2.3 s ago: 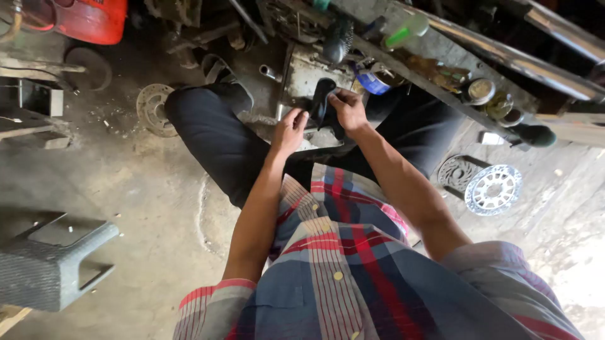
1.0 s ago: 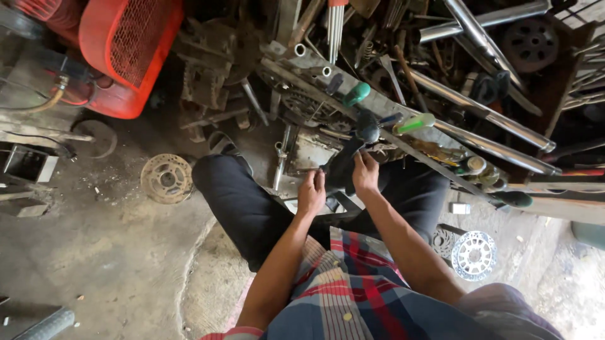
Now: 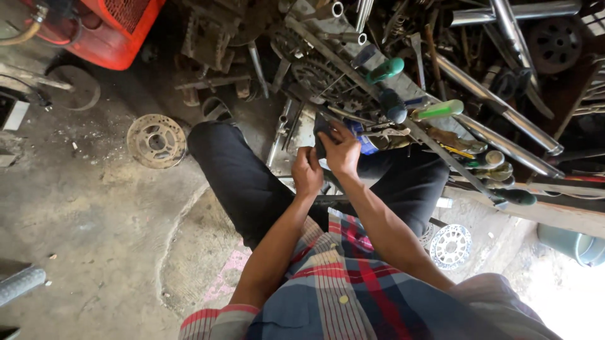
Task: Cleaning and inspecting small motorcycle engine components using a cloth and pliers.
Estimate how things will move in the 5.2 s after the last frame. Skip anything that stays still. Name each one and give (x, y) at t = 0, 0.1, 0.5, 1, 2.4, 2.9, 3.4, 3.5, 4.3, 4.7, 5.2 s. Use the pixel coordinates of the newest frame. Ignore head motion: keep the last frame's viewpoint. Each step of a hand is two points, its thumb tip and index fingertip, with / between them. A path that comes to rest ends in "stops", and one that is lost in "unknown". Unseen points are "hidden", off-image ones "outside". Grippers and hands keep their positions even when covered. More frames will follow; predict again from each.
dark blue cloth: (323, 132) (323, 133) (341, 145) (333, 145) (335, 147) (337, 141) (333, 144) (333, 147) (341, 142) (336, 134) (334, 162)
dark metal pliers: hidden hidden hidden hidden hidden (326, 151) (325, 146) (324, 145) (323, 137) (325, 136) (328, 135)
left hand: (313, 149)/(312, 149) (314, 148)/(313, 148) (306, 142)/(305, 144) (319, 144)/(318, 149) (323, 145)/(320, 152) (324, 151)/(327, 154) (329, 149)/(323, 158) (329, 149)/(323, 157) (323, 141)/(316, 154) (320, 139)/(314, 153) (327, 143)/(319, 156)
right hand: (321, 134)/(331, 122) (325, 134)/(333, 123) (370, 125)/(368, 122) (338, 134)/(340, 135) (334, 149)/(339, 154) (336, 149)/(345, 151) (334, 150)/(342, 156) (339, 148)/(346, 156) (366, 128)/(350, 123) (370, 122)/(333, 123) (341, 149)/(332, 152)

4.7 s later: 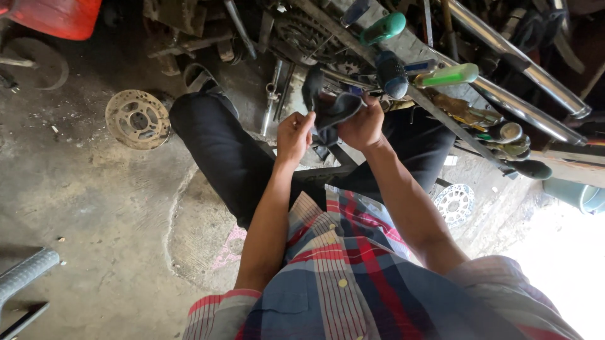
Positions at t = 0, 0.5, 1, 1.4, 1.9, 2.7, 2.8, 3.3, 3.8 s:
dark blue cloth: (329, 109) (331, 136) (336, 137) (326, 136) (318, 136) (354, 108) (348, 117) (337, 135) (325, 129)
dark metal pliers: (318, 110) (321, 109) (329, 113) (315, 111) (305, 106) (321, 125) (323, 130) (317, 122) (313, 115)
left hand: (312, 114)/(307, 130) (320, 118)/(313, 132) (327, 124)/(318, 134) (311, 118)/(310, 125) (304, 115)/(302, 116) (316, 125)/(320, 138) (321, 128)/(323, 140) (320, 127)/(321, 133) (310, 120)/(313, 128)
right hand: (367, 92)/(325, 95) (337, 121)/(328, 125) (343, 115)/(326, 125) (331, 117)/(319, 124) (318, 129)/(317, 136) (373, 109)/(363, 101) (366, 109)/(348, 106) (342, 123)/(326, 124) (333, 126)/(334, 118)

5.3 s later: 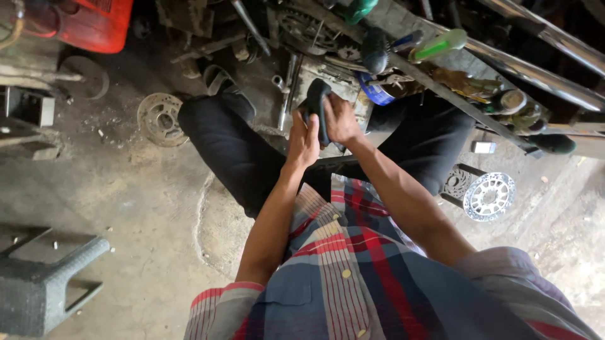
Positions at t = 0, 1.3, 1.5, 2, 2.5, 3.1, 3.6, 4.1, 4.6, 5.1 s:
dark blue cloth: (318, 107) (315, 117) (308, 131) (305, 134) (297, 129) (300, 149) (294, 145) (291, 141) (286, 157) (289, 144)
dark metal pliers: hidden (309, 146) hidden hidden hidden hidden (273, 133) (275, 150) (270, 134) (276, 134)
left hand: (314, 115)/(309, 110) (299, 142)/(304, 150) (295, 140)/(297, 140) (283, 142)/(288, 142) (284, 136)/(286, 139) (297, 134)/(290, 131) (267, 117)/(268, 123) (262, 130)/(266, 131) (258, 120)/(263, 119) (270, 129)/(269, 133)
right hand: (323, 97)/(324, 102) (327, 93)/(306, 104) (308, 126)/(300, 138) (304, 129)/(299, 135) (303, 124)/(296, 130) (301, 146)/(298, 151) (293, 145)/(288, 153) (290, 139)/(286, 149) (287, 140)/(278, 147) (287, 148)/(281, 151)

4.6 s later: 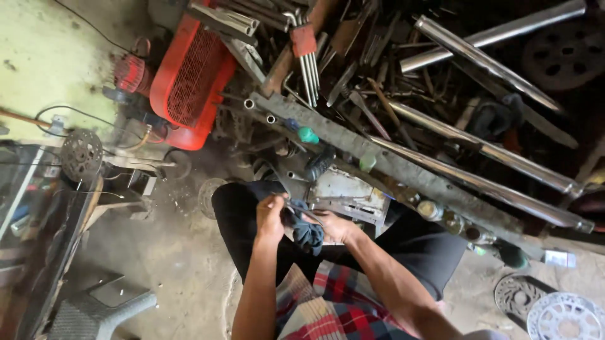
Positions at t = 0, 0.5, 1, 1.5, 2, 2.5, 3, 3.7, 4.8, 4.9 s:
dark blue cloth: (305, 229) (310, 219) (316, 207) (312, 209) (324, 198) (316, 204) (311, 204) (322, 224) (319, 208) (319, 207)
dark metal pliers: (293, 209) (298, 210) (303, 211) (296, 213) (291, 207) (303, 210) (292, 209) (351, 132) (388, 144) (388, 138)
left hand: (284, 197)/(289, 197) (292, 204)/(292, 208) (308, 218)/(297, 214) (301, 216)/(302, 219) (281, 207)/(292, 211) (296, 207)/(299, 225) (289, 213)/(288, 223) (353, 157)/(365, 157) (423, 133)/(398, 125) (414, 115)/(400, 108)
right hand: (305, 215)/(301, 221) (307, 222)/(305, 225) (312, 208)/(302, 215) (308, 211)/(306, 213) (333, 184)/(326, 189) (311, 203)/(307, 209) (304, 207)/(305, 206) (310, 215)/(316, 216) (310, 207)/(321, 198) (312, 205)/(314, 196)

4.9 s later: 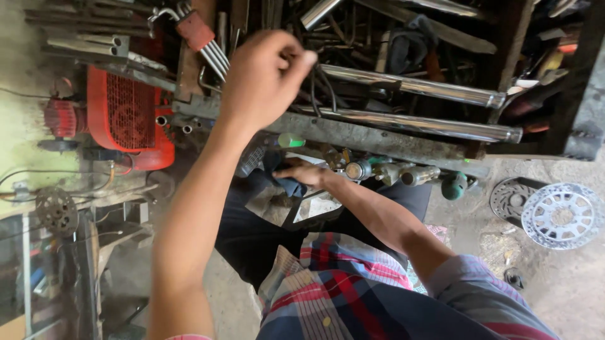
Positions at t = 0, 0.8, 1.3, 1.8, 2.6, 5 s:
dark blue cloth: (284, 175) (287, 172) (288, 174) (292, 173) (303, 171) (323, 155)
left hand: (312, 56)/(298, 52) (278, 192)/(274, 186) (300, 230)/(296, 207) outside outside unknown
right hand: (273, 177)/(277, 165) (294, 171)/(289, 171) (280, 178)/(280, 181) (277, 140)/(279, 145) (346, 93)/(345, 97) (395, 164)/(392, 156)

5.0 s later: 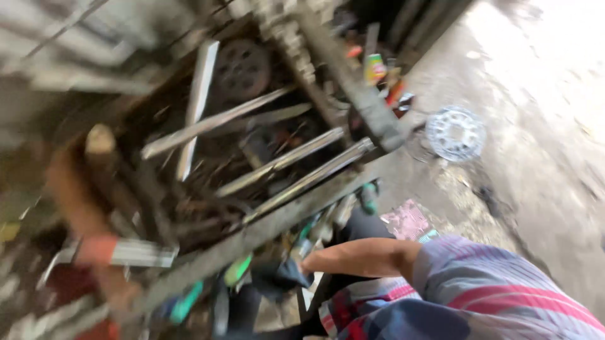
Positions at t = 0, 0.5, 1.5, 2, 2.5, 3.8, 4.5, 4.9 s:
dark blue cloth: (279, 277) (257, 293) (283, 298) (278, 288) (271, 286) (278, 299) (278, 289) (268, 264)
red-handled pliers: hidden outside (244, 301) (247, 294) (251, 301) (236, 302) (241, 312) (248, 322)
right hand: (336, 233)/(329, 227) (245, 306)/(239, 305) (256, 298)/(259, 302) (273, 299)/(263, 291) (274, 296)/(274, 289) (268, 289)/(264, 292) (289, 291)/(284, 292) (271, 264)/(263, 261)

